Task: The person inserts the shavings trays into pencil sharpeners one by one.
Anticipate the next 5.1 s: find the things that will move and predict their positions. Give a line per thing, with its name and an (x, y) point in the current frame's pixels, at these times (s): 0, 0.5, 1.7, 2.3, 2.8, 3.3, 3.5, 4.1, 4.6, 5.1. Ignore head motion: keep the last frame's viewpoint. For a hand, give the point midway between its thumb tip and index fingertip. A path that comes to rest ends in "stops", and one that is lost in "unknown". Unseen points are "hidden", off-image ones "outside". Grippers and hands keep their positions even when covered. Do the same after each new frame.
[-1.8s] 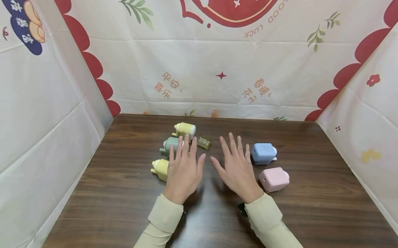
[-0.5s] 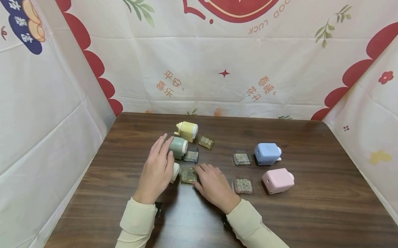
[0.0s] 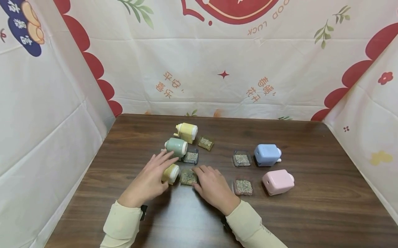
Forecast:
yellow translucent shavings tray: (188, 178) (188, 177) (182, 177) (180, 177) (180, 178) (179, 180) stops
right hand: (199, 176) (199, 176) (191, 177) (186, 176) (184, 176) (196, 174) (198, 180) (191, 185) stops

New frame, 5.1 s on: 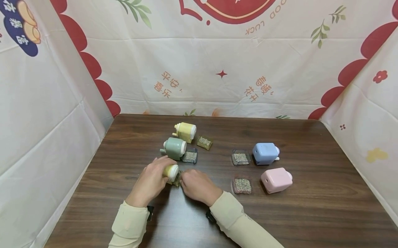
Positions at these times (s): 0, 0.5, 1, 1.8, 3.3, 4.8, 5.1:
right hand: (189, 184) (187, 182) (187, 182) (195, 154) (198, 154) (191, 152) (189, 149)

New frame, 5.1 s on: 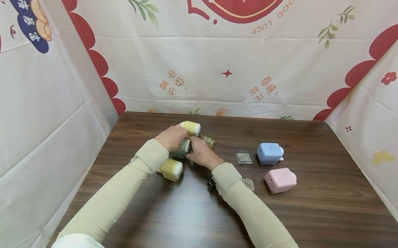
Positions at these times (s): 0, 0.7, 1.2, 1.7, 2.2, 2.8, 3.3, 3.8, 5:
left hand: (188, 143) (188, 144) (188, 145) (188, 145) (188, 144) (189, 145) (195, 143) (200, 131) (200, 127)
right hand: (193, 148) (200, 153) (198, 154) (198, 154) (196, 154) (201, 148) (212, 129) (217, 141) (217, 142)

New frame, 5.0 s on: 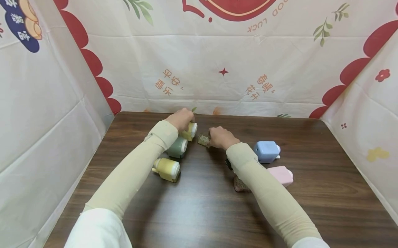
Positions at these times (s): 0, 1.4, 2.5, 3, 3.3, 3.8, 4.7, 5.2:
yellow translucent shavings tray: (204, 141) (197, 137) (196, 137) (196, 138) (196, 138) (195, 138) hidden hidden
right hand: (214, 141) (203, 135) (212, 139) (211, 137) (210, 138) (209, 138) (206, 138) (205, 138)

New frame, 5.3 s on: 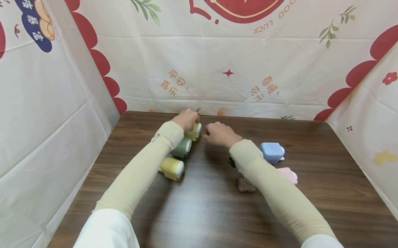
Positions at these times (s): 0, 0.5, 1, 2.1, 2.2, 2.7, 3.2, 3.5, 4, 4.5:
pink translucent shavings tray: (246, 185) (246, 185) (246, 185) (246, 185) (246, 185) (252, 183) (260, 183) stops
left hand: (201, 125) (205, 129) (215, 123) (244, 171) (247, 176) (254, 186) (264, 186) (268, 188) (271, 187) (260, 184)
right hand: (212, 138) (241, 138) (273, 156) (275, 171) stops

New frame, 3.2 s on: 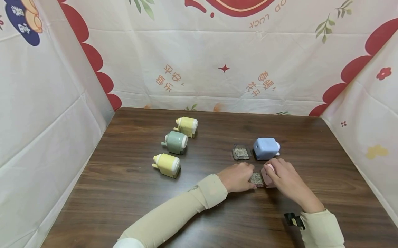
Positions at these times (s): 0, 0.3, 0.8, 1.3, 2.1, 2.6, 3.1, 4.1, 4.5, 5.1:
pink translucent shavings tray: (256, 179) (259, 179) (260, 181) (259, 180) (263, 184) stops
gray-blue translucent shavings tray: (241, 153) (241, 153) (241, 153) (241, 153) (241, 153) (241, 153) (246, 156) (246, 153) (249, 153) (255, 154)
left hand: (260, 182) (264, 183) (267, 183) (256, 180) (262, 183) (262, 183) (252, 158) (248, 152) (252, 153) (262, 152)
right hand: (271, 167) (271, 168) (271, 168) (271, 168) (271, 168) (271, 167) (286, 151) (274, 144) stops

